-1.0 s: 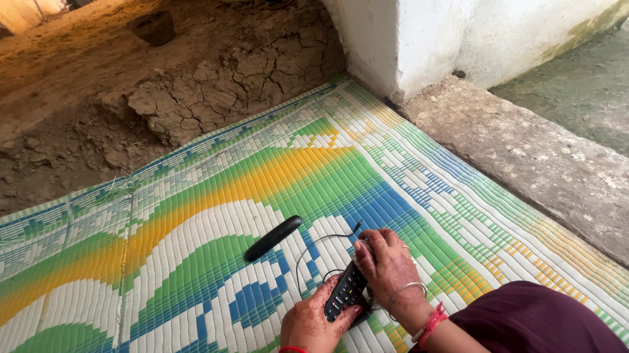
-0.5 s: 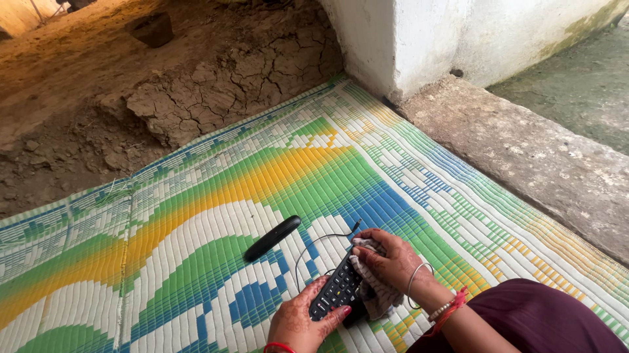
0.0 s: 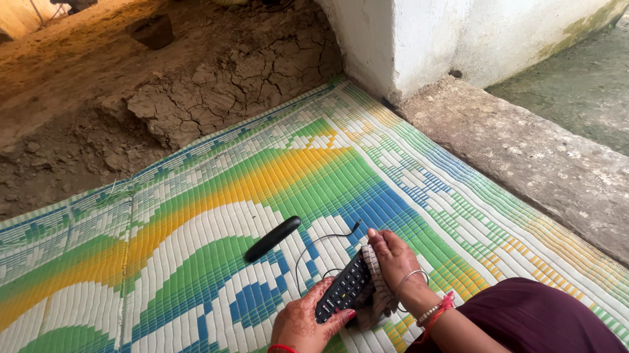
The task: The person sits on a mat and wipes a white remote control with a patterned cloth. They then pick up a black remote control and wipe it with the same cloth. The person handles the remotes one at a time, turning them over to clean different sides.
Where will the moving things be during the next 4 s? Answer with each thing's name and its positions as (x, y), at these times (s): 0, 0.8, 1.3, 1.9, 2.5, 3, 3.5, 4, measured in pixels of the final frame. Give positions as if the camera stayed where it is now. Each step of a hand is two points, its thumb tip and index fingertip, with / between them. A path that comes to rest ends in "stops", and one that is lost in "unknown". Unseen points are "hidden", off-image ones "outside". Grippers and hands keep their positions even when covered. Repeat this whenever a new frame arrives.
black remote control with colored buttons: (345, 287) (338, 276) (340, 280) (338, 282) (304, 282) (304, 285) (328, 294) (317, 295)
patterned cloth: (376, 289) (355, 307) (362, 303) (358, 310) (325, 324) (329, 332) (349, 303) (338, 335)
left hand: (353, 313)/(333, 275) (335, 286)/(326, 270) (338, 292)/(329, 274) (338, 295)/(323, 267) (304, 279)/(289, 264) (305, 281)/(288, 270) (325, 289)/(317, 275) (307, 287)/(312, 279)
right hand: (370, 231)/(371, 238) (351, 256)/(352, 259) (358, 257)/(350, 255) (347, 266)/(357, 251) (321, 307)/(324, 282) (316, 318)/(321, 303) (338, 267)/(343, 263) (322, 307)/(324, 301)

